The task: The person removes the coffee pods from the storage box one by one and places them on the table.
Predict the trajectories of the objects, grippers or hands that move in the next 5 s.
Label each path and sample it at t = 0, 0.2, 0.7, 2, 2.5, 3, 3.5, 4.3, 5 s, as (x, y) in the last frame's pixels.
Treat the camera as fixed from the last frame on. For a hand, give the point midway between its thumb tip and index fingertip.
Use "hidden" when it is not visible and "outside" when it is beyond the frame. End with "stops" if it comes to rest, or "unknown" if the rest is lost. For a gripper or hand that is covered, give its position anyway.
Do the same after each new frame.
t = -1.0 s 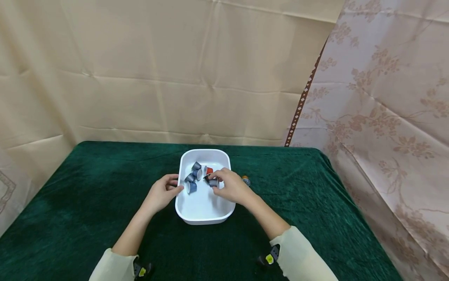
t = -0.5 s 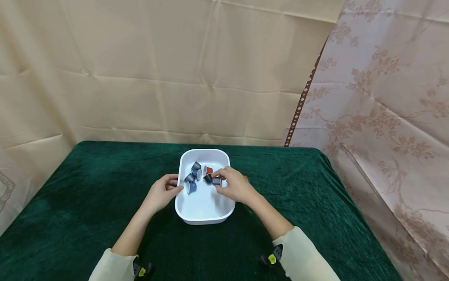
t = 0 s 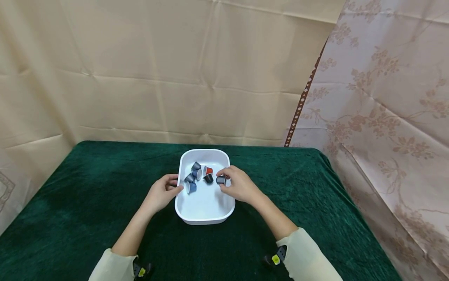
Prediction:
dark gray coffee pod: (221, 180) (223, 179) (227, 179) (242, 176) (246, 176) (253, 176) (257, 176) (259, 179) (260, 180)
right hand: (219, 181) (220, 181) (225, 180) (240, 176) (245, 176) (250, 176) (255, 177) (258, 179) (257, 180)

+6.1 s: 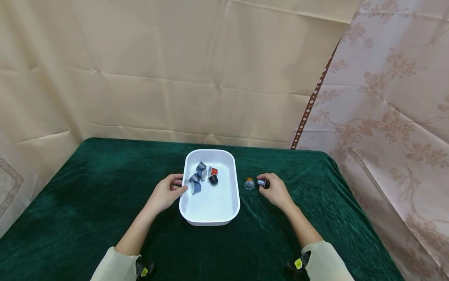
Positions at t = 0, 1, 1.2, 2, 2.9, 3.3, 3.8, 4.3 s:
right hand: (259, 183) (258, 184) (258, 185) (257, 179) (238, 173) (228, 174) (213, 178) (209, 179)

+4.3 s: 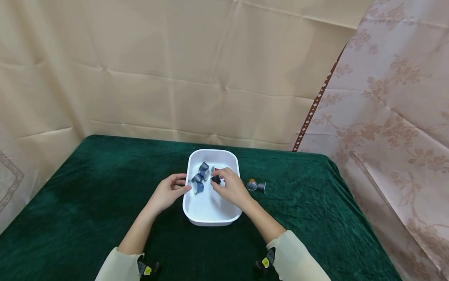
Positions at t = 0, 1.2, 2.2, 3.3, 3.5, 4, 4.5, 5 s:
right hand: (212, 179) (202, 184) (197, 186) (195, 190) (194, 192) (195, 191) (196, 190) (199, 188)

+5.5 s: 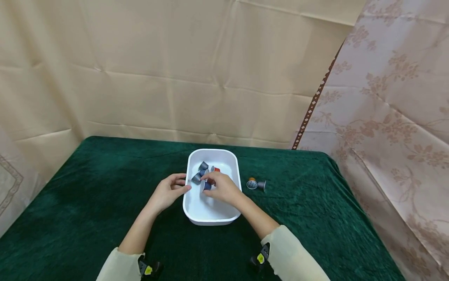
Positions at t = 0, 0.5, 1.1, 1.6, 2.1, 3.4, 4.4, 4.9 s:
dark blue coffee pod: (206, 186) (211, 183) (215, 182) (218, 182) (221, 180) (234, 177) (241, 176) (245, 175)
right hand: (202, 186) (207, 183) (211, 182) (215, 182) (219, 180) (231, 176) (239, 175) (244, 174)

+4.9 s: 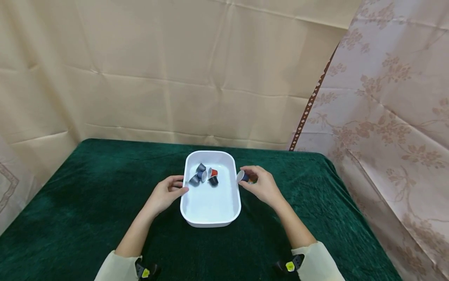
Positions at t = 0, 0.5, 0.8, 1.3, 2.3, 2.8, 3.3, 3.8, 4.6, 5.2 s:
dark blue coffee pod: (243, 176) (247, 176) (251, 176) (256, 177) (263, 179) (268, 180) (272, 181) (274, 182) (277, 184) (277, 185)
right hand: (241, 175) (246, 175) (249, 175) (254, 176) (262, 178) (268, 180) (272, 180) (274, 182) stops

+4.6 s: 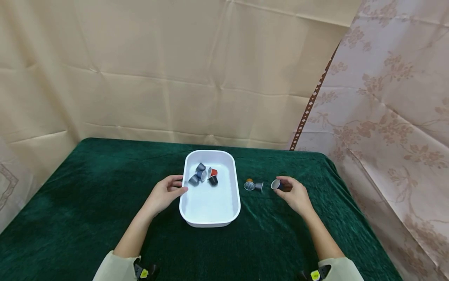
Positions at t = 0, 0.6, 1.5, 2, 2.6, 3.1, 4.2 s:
right hand: (278, 183) (277, 184) (276, 186) (274, 185) (273, 185) (275, 184) (268, 173)

